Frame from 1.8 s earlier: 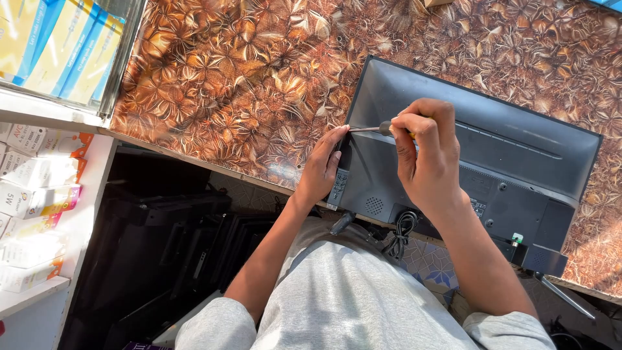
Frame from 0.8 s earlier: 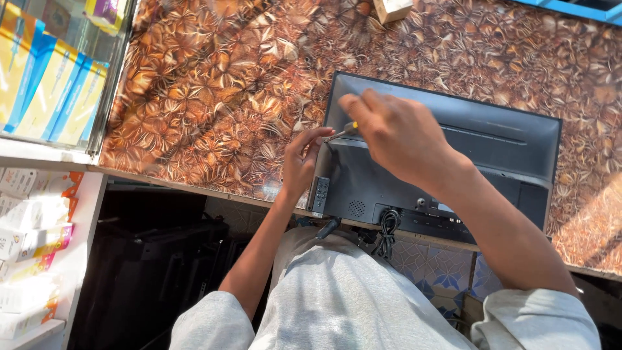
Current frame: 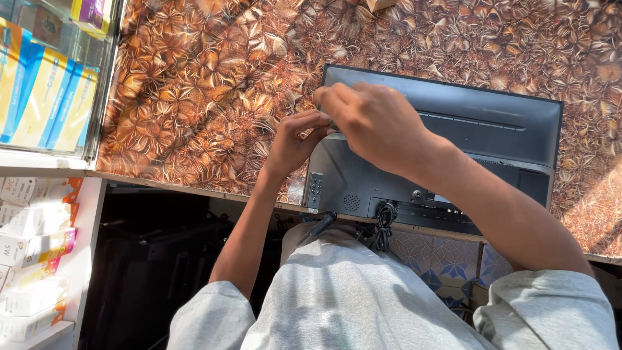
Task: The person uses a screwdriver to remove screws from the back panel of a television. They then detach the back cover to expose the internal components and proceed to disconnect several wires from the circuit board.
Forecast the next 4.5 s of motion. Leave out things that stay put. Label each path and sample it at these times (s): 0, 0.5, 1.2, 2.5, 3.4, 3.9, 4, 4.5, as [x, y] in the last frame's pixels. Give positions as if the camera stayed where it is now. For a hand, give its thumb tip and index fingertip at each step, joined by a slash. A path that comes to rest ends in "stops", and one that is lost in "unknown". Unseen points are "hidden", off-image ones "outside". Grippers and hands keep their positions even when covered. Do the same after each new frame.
black and yellow screwdriver: [332, 119] [328, 120] [330, 130] [294, 209] [286, 217] [291, 227] [288, 213] [289, 214]
left hand: [331, 129]/[333, 126] [331, 131]/[336, 118] [339, 138]/[319, 134] [301, 208]/[300, 203] [301, 208]/[297, 205] [292, 211]/[294, 209] [298, 213]/[299, 216] [304, 208]/[299, 211]
right hand: [339, 108]/[328, 107] [336, 118]/[317, 123] [328, 130]/[327, 118] [299, 205]/[297, 209] [297, 238]/[283, 226] [299, 237]/[282, 238] [299, 235]/[280, 211] [278, 257]/[263, 212]

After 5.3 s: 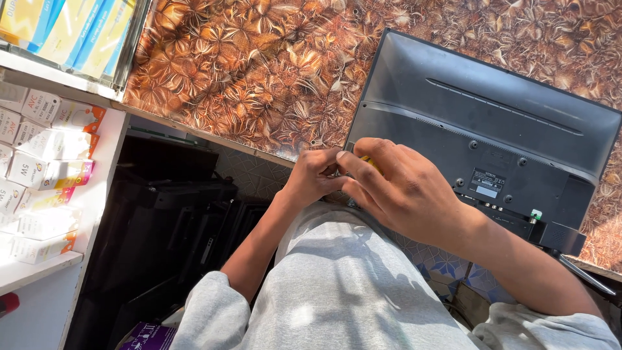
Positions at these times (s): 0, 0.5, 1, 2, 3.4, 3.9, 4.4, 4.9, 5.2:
black and yellow screwdriver: [363, 161] [395, 172] [564, 199] [598, 251] [571, 104] [545, 103] [544, 114] [541, 109] [553, 107]
left hand: [354, 175]/[333, 172] [322, 142]/[336, 168] [344, 131]/[343, 156] [411, 135]/[408, 132] [410, 103]/[412, 104] [409, 103]/[410, 105] [411, 103]/[409, 109] [464, 126]/[465, 132] [446, 128]/[462, 132]
right hand: [342, 186]/[344, 161] [413, 186]/[419, 171] [606, 214]/outside outside [588, 120]/[607, 107] [546, 116]/[573, 107] [520, 124]/[570, 133] [538, 104]/[541, 93] [510, 121]/[535, 85]

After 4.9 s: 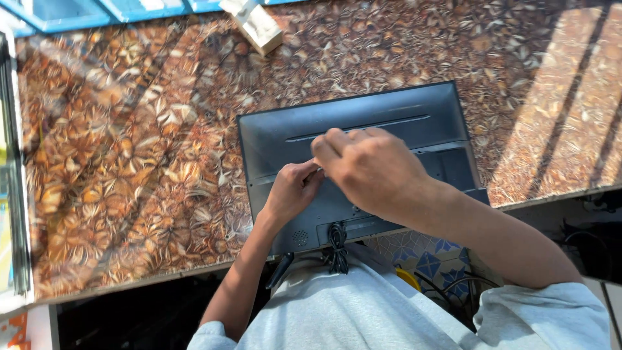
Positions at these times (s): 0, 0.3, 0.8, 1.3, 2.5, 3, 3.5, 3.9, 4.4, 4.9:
black and yellow screwdriver: [332, 161] [337, 157] [345, 150] hidden hidden [339, 146] [340, 151] [339, 158] [340, 150] [363, 150]
left hand: [321, 174]/[325, 177] [307, 183]/[321, 180] [314, 178]/[333, 164] [329, 166]/[330, 164] [309, 171]/[304, 182] [329, 165]/[331, 159] [338, 171]/[322, 175] [327, 171]/[311, 178] [325, 167]/[324, 165] [284, 140]/[298, 154]
right hand: [329, 159]/[324, 151] [313, 185]/[312, 153] [317, 182]/[315, 138] [327, 181]/[317, 135] [335, 177]/[293, 166] [333, 165]/[326, 162] [332, 170]/[327, 158] [325, 175]/[321, 166] [344, 167]/[316, 157] [369, 153]/[364, 138]

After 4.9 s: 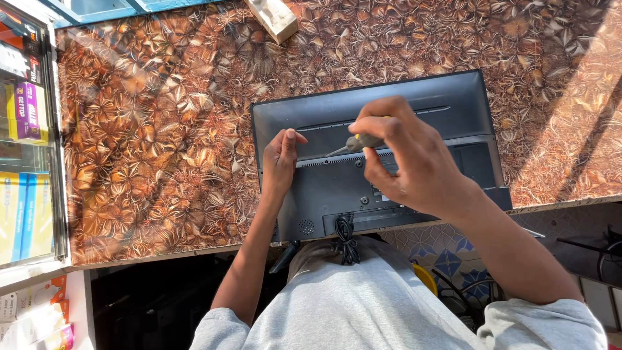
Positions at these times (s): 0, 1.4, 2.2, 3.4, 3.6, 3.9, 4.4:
black and yellow screwdriver: [358, 143] [345, 167] [331, 150] [325, 155] [327, 150] [319, 153] [327, 145]
left hand: [290, 130]/[305, 145] [332, 164]/[337, 161] [334, 160]/[334, 158] [334, 166]/[338, 160] [331, 161]/[340, 153] [338, 162]/[324, 160] [337, 176]/[317, 153]
right hand: [366, 147]/[358, 130] [347, 182]/[327, 164] [329, 170]/[329, 130] [334, 173]/[313, 153] [325, 153]/[327, 137] [317, 182]/[296, 138] [321, 151]/[313, 126]

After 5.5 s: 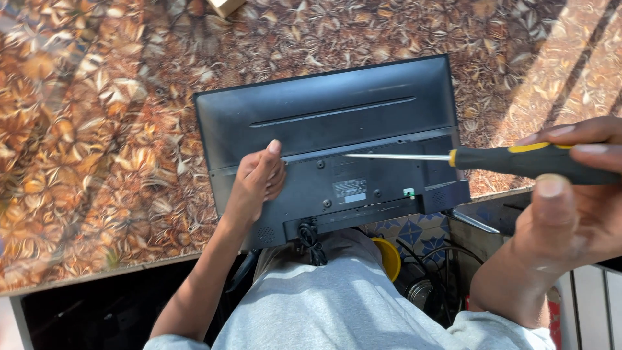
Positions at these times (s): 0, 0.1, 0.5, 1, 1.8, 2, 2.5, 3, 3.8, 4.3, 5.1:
black and yellow screwdriver: [491, 159] [526, 151] [524, 112] [618, 123] [591, 125] [595, 122] [549, 120] [544, 131] [556, 135] [543, 128] [553, 123]
left hand: [277, 144]/[264, 176] [284, 155]/[273, 186] [332, 181]/[316, 204] [364, 217]/[357, 178] [363, 210]/[364, 182] [363, 210]/[364, 182] [368, 208]/[370, 188] [367, 207]/[368, 190] [368, 208]/[369, 191] [367, 208]/[367, 189] [368, 206]/[364, 186]
right hand: [553, 176]/[578, 154] [589, 163]/[608, 135] [561, 112]/[575, 94] outside outside outside [544, 122]/[561, 106] [530, 132]/[560, 122] [557, 118]/[585, 126] [556, 147]/[541, 135] [573, 116]/[570, 93]

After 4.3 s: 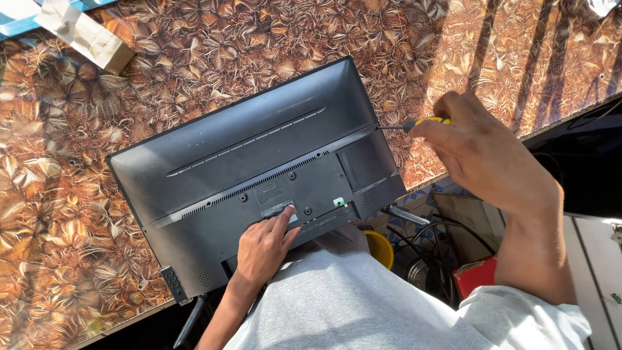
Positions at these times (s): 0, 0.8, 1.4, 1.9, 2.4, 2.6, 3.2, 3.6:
black and yellow screwdriver: [415, 125] [423, 119] [425, 118] [432, 126] [444, 125] [457, 123] [447, 106] [441, 100]
left hand: [298, 227]/[292, 209] [298, 226]/[288, 207] [297, 227]/[289, 207] [298, 226]/[288, 205] [299, 228]/[290, 207] [308, 228]/[297, 202] [410, 121]/[416, 117] [422, 119]/[401, 110]
right hand: [431, 142]/[415, 133] [439, 109]/[428, 88] [410, 129]/[426, 93] [451, 117]/[440, 96] [460, 143]/[441, 117] [440, 121]/[442, 111] [441, 106]/[443, 82] [415, 104]/[431, 67]

